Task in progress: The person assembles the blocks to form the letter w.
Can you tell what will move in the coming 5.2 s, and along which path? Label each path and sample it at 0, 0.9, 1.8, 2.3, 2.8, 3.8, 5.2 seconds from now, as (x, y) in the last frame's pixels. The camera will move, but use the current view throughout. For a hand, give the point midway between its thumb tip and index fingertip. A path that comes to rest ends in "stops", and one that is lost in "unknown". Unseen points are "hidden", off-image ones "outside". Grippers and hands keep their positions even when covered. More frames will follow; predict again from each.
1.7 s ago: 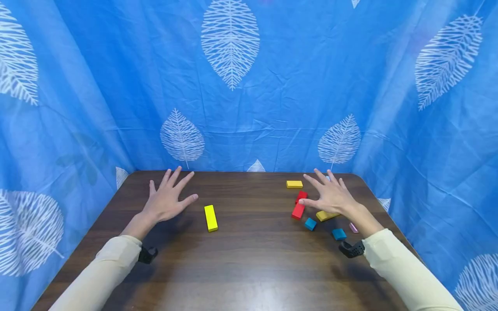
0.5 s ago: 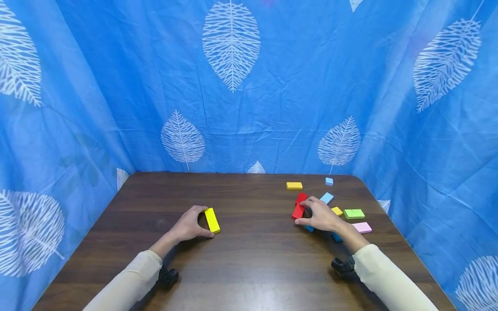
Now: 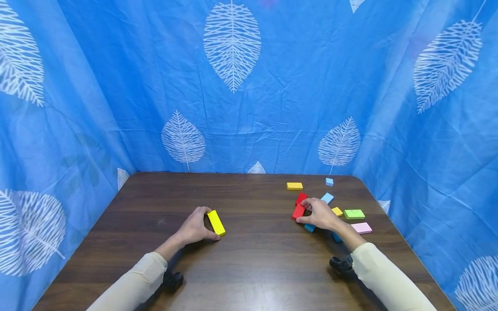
red block: (298, 213) (267, 198) (228, 199) (222, 203) (222, 203) (215, 205) (216, 203)
left hand: (215, 226) (224, 229) (224, 226) (224, 225) (220, 222) (220, 221) (222, 215)
right hand: (301, 213) (267, 198) (229, 198) (224, 200) (225, 200) (218, 204) (259, 189)

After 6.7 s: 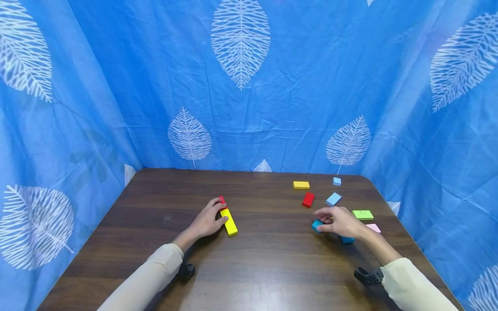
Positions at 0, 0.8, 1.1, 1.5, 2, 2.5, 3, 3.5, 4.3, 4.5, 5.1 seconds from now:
teal square block: (317, 225) (317, 225) (311, 223) (296, 224) (276, 229) (257, 235) (245, 236) (242, 238) stops
right hand: (318, 223) (318, 227) (313, 225) (298, 226) (277, 231) (258, 238) (246, 238) (242, 240) (242, 240) (242, 240) (245, 237)

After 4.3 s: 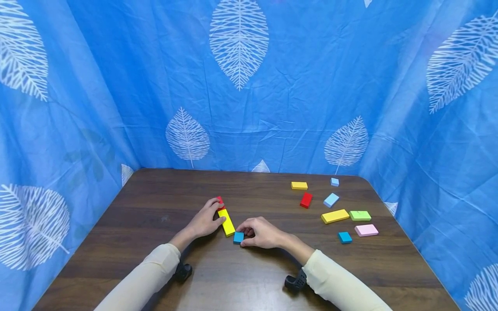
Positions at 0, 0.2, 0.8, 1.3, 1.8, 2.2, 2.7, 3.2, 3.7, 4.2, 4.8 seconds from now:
red block: (306, 200) (306, 200) (306, 200) (306, 200) (306, 200) (306, 200) (306, 200) (306, 201) (299, 201) (286, 206) (268, 215)
right hand: (239, 240) (239, 240) (242, 237) (257, 226) (280, 208) (300, 198) (309, 200) (308, 202) (301, 202) (288, 207) (270, 216)

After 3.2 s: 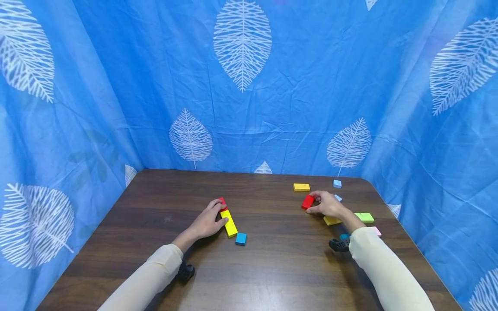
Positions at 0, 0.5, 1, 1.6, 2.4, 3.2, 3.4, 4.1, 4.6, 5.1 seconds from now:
red block: (308, 202) (302, 202) (289, 207) (270, 216) (256, 221) (252, 226) stops
right hand: (310, 204) (304, 203) (291, 209) (272, 217) (257, 223) (252, 228) (253, 228) (253, 228) (253, 228) (263, 216)

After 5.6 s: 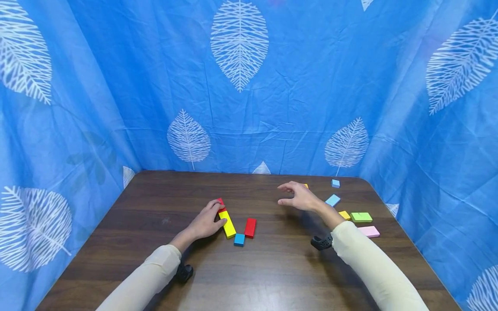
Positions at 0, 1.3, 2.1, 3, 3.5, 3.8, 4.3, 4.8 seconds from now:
short yellow block: (305, 186) (298, 189) (292, 195) (269, 205) (259, 208) stops
right hand: (281, 196) (300, 189) (292, 196) (269, 208) (260, 212) (258, 213) (265, 206) (261, 211)

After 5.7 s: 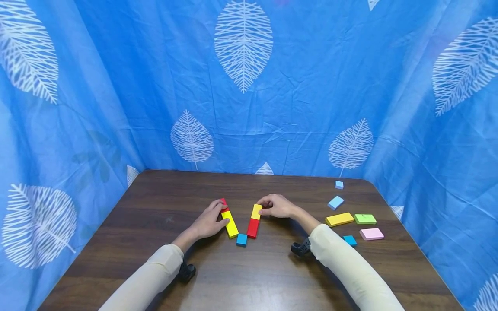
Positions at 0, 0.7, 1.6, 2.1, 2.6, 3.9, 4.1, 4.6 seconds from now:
teal square block: (350, 240) (350, 240) (350, 240) (350, 240) (350, 240) (349, 240) (349, 239) (339, 234)
left hand: (229, 214) (229, 215) (250, 214) (258, 222) stops
right hand: (259, 210) (260, 209) (286, 202) (304, 202) (322, 209) (347, 242) (349, 244) (339, 238)

